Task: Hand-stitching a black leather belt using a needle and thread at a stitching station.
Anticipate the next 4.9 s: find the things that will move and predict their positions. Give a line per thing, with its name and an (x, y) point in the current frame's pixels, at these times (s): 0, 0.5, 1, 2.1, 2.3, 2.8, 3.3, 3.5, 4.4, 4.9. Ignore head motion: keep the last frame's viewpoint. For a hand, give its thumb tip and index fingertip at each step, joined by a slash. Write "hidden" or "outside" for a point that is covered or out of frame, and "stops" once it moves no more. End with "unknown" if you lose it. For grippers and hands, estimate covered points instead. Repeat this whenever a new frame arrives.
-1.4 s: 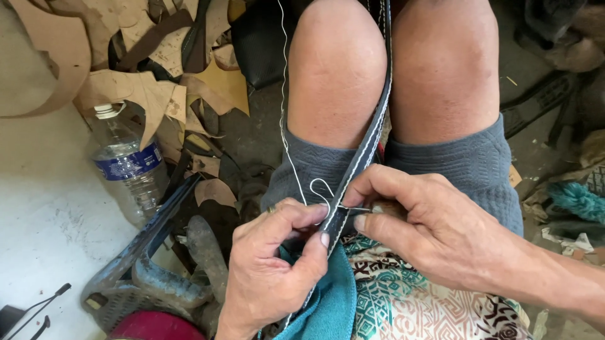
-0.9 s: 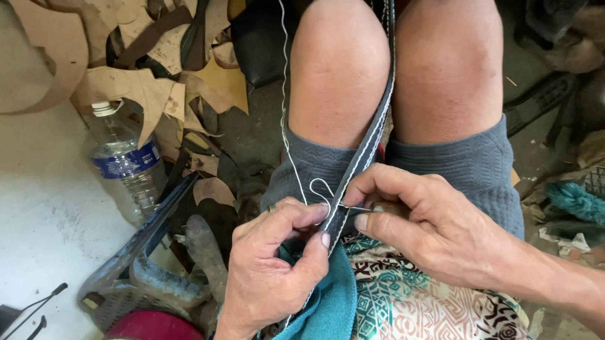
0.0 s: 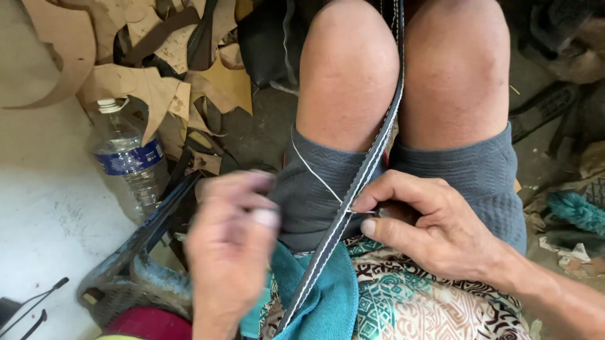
black leather belt with white stitching: (371, 164) (379, 165) (369, 161) (369, 159) (370, 157) (374, 156) (379, 161) (383, 160) (382, 166) (385, 167)
wooden-handled stitching awl: (395, 212) (428, 220) (422, 232) hidden hidden hidden hidden hidden (435, 238) (417, 232)
white thread: (295, 147) (285, 151) (274, 158) (277, 156) (279, 155) (281, 154) (287, 155) (292, 156) (291, 149) (296, 143)
left hand: (273, 213)/(276, 184) (373, 259)/(354, 240) (366, 252)/(347, 240) (361, 240)/(359, 210) (356, 236)/(359, 208) (355, 235)/(362, 206) (361, 242)/(366, 198) (362, 244)/(367, 198) (362, 262)/(346, 212) (351, 248)/(354, 225)
right hand: (366, 223)/(361, 213) (424, 239)/(423, 214) (394, 240)/(390, 222) (377, 239)/(376, 238) (368, 233)/(370, 232) (383, 236)/(381, 236) (410, 262)/(378, 216) (411, 256)/(383, 219) (404, 248)/(391, 229) (389, 238)/(380, 222)

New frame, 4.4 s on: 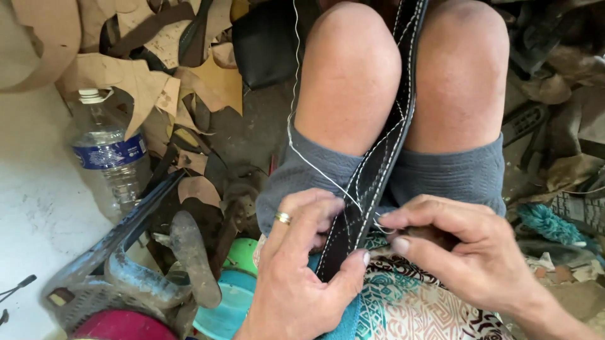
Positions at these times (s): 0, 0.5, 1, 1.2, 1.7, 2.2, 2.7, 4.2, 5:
wooden-handled stitching awl: (427, 233) (410, 228) (405, 228) (404, 228) (396, 225) (398, 226) (382, 227) (404, 208) (404, 214)
white thread: (290, 144) (295, 138) (296, 136) (296, 137) (296, 134) (299, 132) (298, 131) (285, 137) (287, 155)
left hand: (359, 255)/(344, 206) (347, 242)/(350, 219) (344, 234)/(345, 218) (345, 233)/(347, 217) (336, 230)/(339, 217) (342, 236)/(346, 218) (338, 235)/(343, 216) (342, 232)/(351, 209) (309, 285)/(325, 292)
right hand: (397, 243)/(385, 225) (383, 234)/(375, 218) (377, 232)/(368, 216) (377, 231)/(368, 217) (368, 231)/(361, 214) (374, 229)/(359, 213) (368, 226)/(358, 206) (373, 216)/(373, 208) (377, 220)/(381, 203)

